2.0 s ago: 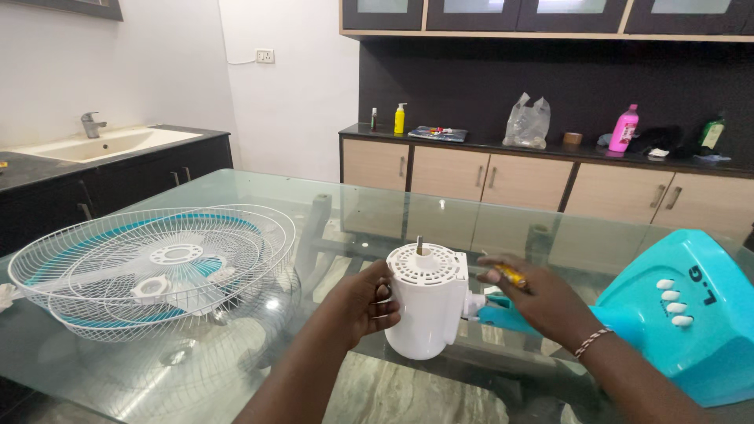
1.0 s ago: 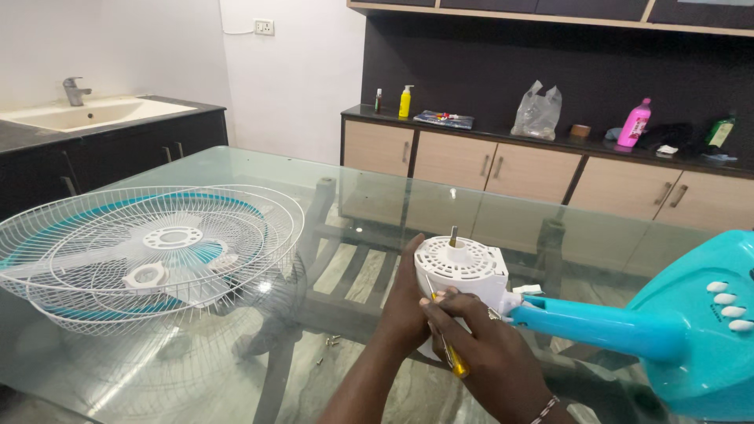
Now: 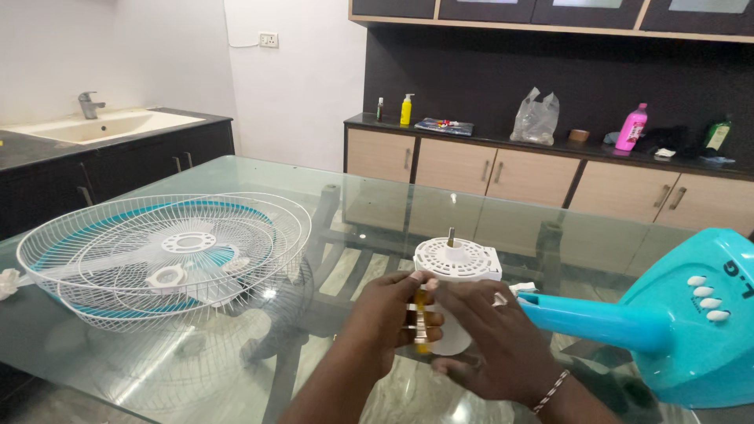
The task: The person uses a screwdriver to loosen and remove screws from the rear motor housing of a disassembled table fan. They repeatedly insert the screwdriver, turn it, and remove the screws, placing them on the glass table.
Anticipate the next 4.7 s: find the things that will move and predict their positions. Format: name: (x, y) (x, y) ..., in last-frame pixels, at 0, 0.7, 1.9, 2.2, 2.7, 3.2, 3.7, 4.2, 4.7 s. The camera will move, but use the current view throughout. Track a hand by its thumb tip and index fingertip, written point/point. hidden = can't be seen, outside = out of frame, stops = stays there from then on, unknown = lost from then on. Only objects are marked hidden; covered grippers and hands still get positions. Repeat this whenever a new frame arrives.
yellow-handled screwdriver: (421, 318) (401, 321) (395, 301) (386, 305) (397, 296) (398, 299) (392, 292) (400, 302) (394, 299)
teal table fan body with white motor housing: (455, 294) (445, 298) (443, 304) (443, 302) (445, 300) (445, 299) (443, 298) (444, 304) (441, 305)
left hand: (418, 279)/(428, 284) (416, 270)/(412, 283) (413, 268)/(406, 272) (413, 264)/(402, 278) (414, 272)/(404, 279) (415, 271)/(408, 275) (415, 264)/(400, 275) (417, 256)/(401, 271) (411, 266)/(400, 273)
right hand: (434, 365)/(440, 290) (436, 298)/(441, 273) (443, 293)/(468, 242) (441, 290)/(466, 241) (475, 261)/(482, 239) (486, 261)/(477, 242) (469, 267)/(470, 243) (421, 272)/(446, 232) (416, 273)/(446, 244)

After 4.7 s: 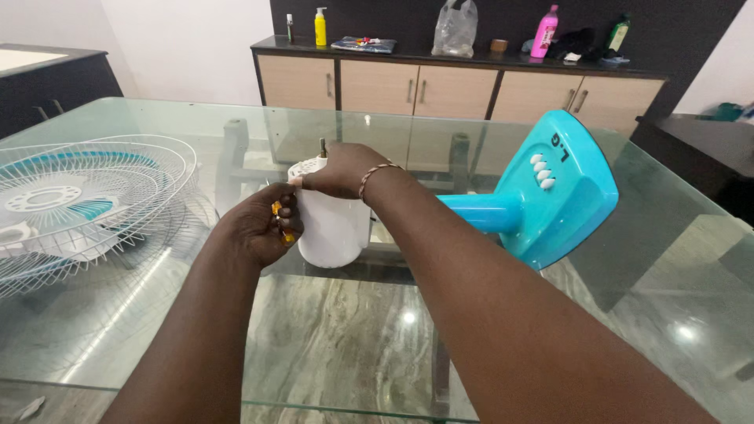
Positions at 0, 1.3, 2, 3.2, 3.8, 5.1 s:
left hand: (293, 184)/(283, 193) (332, 219)/(302, 183) (340, 223)/(311, 192) (346, 238)/(303, 190) (345, 236)/(311, 193) (291, 220)/(287, 203)
right hand: (297, 190)/(333, 158) (323, 184)/(321, 178) (320, 203)/(308, 186) (316, 218)/(339, 138) (313, 215)/(332, 131) (311, 214)/(326, 153)

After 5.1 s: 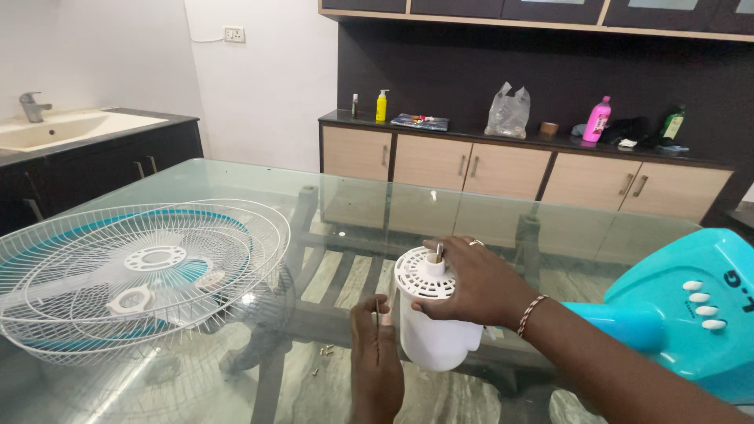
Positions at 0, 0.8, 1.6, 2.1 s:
yellow-handled screwdriver: (377, 320) (399, 309) stops
left hand: (398, 312)/(391, 292) (397, 318)/(408, 310) (397, 319)/(409, 315) (400, 312)/(412, 323)

